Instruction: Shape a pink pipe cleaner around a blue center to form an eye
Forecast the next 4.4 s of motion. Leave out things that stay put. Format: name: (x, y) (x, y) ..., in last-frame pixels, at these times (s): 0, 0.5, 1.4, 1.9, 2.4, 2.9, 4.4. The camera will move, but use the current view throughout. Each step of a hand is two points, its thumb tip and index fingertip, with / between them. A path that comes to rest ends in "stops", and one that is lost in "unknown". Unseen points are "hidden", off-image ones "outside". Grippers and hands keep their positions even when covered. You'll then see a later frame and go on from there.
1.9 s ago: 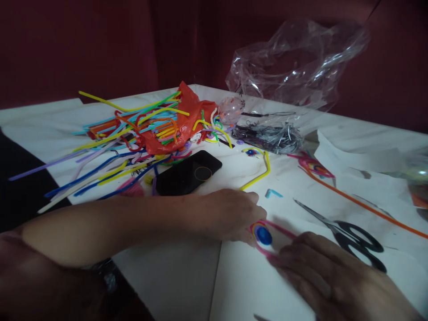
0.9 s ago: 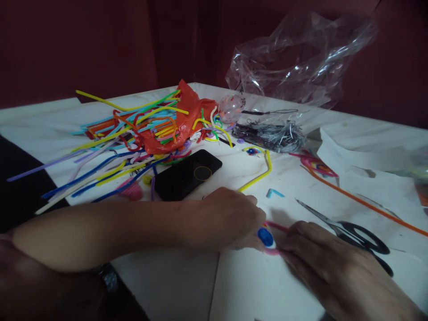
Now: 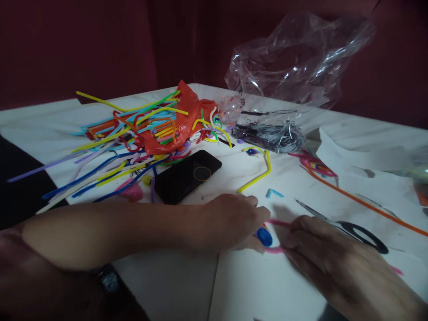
pink pipe cleaner: (273, 251) (274, 247) (277, 244) (276, 242) stops
left hand: (264, 253)/(254, 231) (265, 254)/(256, 232) (266, 249)/(270, 238) (267, 248)/(269, 237) (267, 247)/(270, 235) (267, 248)/(273, 234) (266, 246)/(265, 233)
right hand: (296, 244)/(281, 244) (297, 241)/(278, 235) (292, 235)/(286, 246) (290, 229)/(285, 241) (288, 227)/(282, 240) (290, 235)/(284, 242) (292, 234)/(286, 240)

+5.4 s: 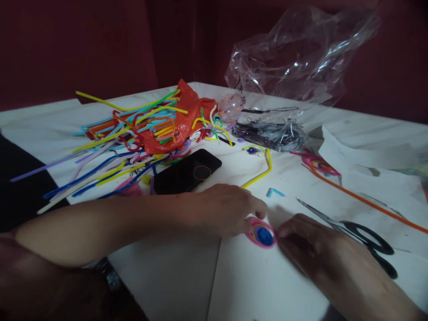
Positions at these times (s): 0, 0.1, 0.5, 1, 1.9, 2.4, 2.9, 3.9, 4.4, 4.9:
pink pipe cleaner: (273, 237) (273, 237) (273, 241) (271, 248) (275, 239) stops
left hand: (257, 228)/(259, 224) (253, 224)/(260, 222) (264, 247)/(258, 239) (260, 246)/(252, 233) (259, 242)/(252, 238) (256, 243)/(250, 239) (257, 243)/(249, 238) (266, 245)/(259, 238) (266, 245)/(259, 238) (266, 245)/(264, 235)
right hand: (287, 235)/(282, 244) (288, 235)/(281, 243) (286, 235)/(275, 238) (284, 229)/(273, 230) (292, 239)/(278, 244) (290, 238)/(280, 248) (295, 241)/(290, 255) (287, 239)/(284, 249) (285, 238)/(289, 254) (285, 238)/(289, 249)

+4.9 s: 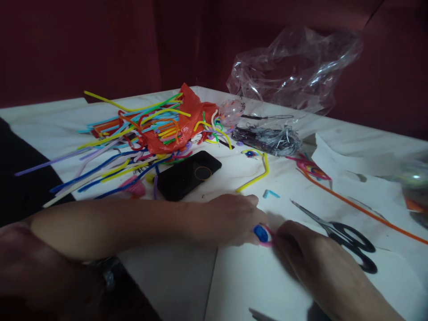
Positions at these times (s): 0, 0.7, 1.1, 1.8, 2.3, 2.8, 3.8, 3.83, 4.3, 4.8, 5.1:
left hand: (262, 241)/(260, 233) (241, 262)/(255, 240) (248, 266)/(248, 239) (251, 278)/(257, 244) (238, 260)/(252, 232) (238, 256)/(259, 239) (244, 263)/(258, 245) (245, 265)/(258, 246) (248, 273)/(256, 247) (252, 277)/(264, 247) (258, 290)/(262, 250)
right hand: (279, 236)/(282, 247) (276, 233)/(290, 249) (276, 235)/(287, 247) (274, 234)/(282, 245) (277, 235)/(278, 238) (277, 239)/(276, 236) (280, 237)/(273, 231) (280, 237)/(272, 230) (282, 236)/(258, 214) (277, 236)/(257, 223) (279, 237)/(273, 240)

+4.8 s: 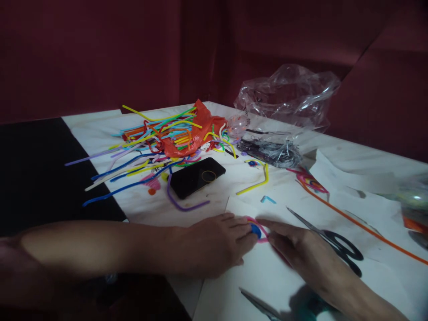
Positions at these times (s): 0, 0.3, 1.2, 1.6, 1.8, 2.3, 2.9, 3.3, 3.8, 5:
left hand: (245, 263)/(257, 240) (250, 275)/(255, 243) (254, 277)/(260, 245) (254, 274)/(261, 245) (257, 275)/(262, 244) (255, 275)/(261, 244) (256, 275)/(260, 244) (257, 275)/(262, 244) (256, 274)/(262, 243) (243, 276)/(248, 232)
right hand: (270, 234)/(255, 223) (272, 235)/(267, 239) (272, 237)/(274, 248) (272, 239)/(274, 249) (274, 242)/(275, 252) (276, 243)/(276, 246) (276, 247)/(264, 249) (272, 250)/(258, 238) (279, 256)/(259, 245) (285, 263)/(262, 252)

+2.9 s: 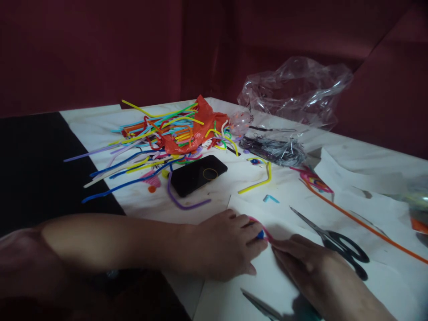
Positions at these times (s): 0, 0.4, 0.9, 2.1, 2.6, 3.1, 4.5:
left hand: (257, 275)/(262, 245) (259, 276)/(264, 244) (257, 275)/(265, 243) (244, 277)/(250, 232) (246, 281)/(256, 241) (248, 286)/(260, 241) (254, 293)/(254, 242)
right hand: (278, 248)/(265, 249) (274, 250)/(260, 238) (281, 257)/(261, 244) (287, 264)/(264, 253) (281, 261)/(262, 248) (274, 261)/(256, 237) (272, 258)/(261, 240)

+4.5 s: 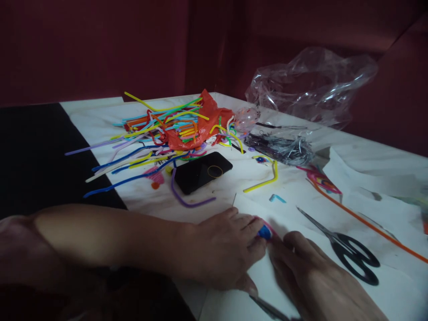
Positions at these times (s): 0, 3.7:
left hand: (260, 295)/(260, 243) (271, 309)/(266, 244)
right hand: (280, 259)/(267, 240) (302, 263)/(278, 253)

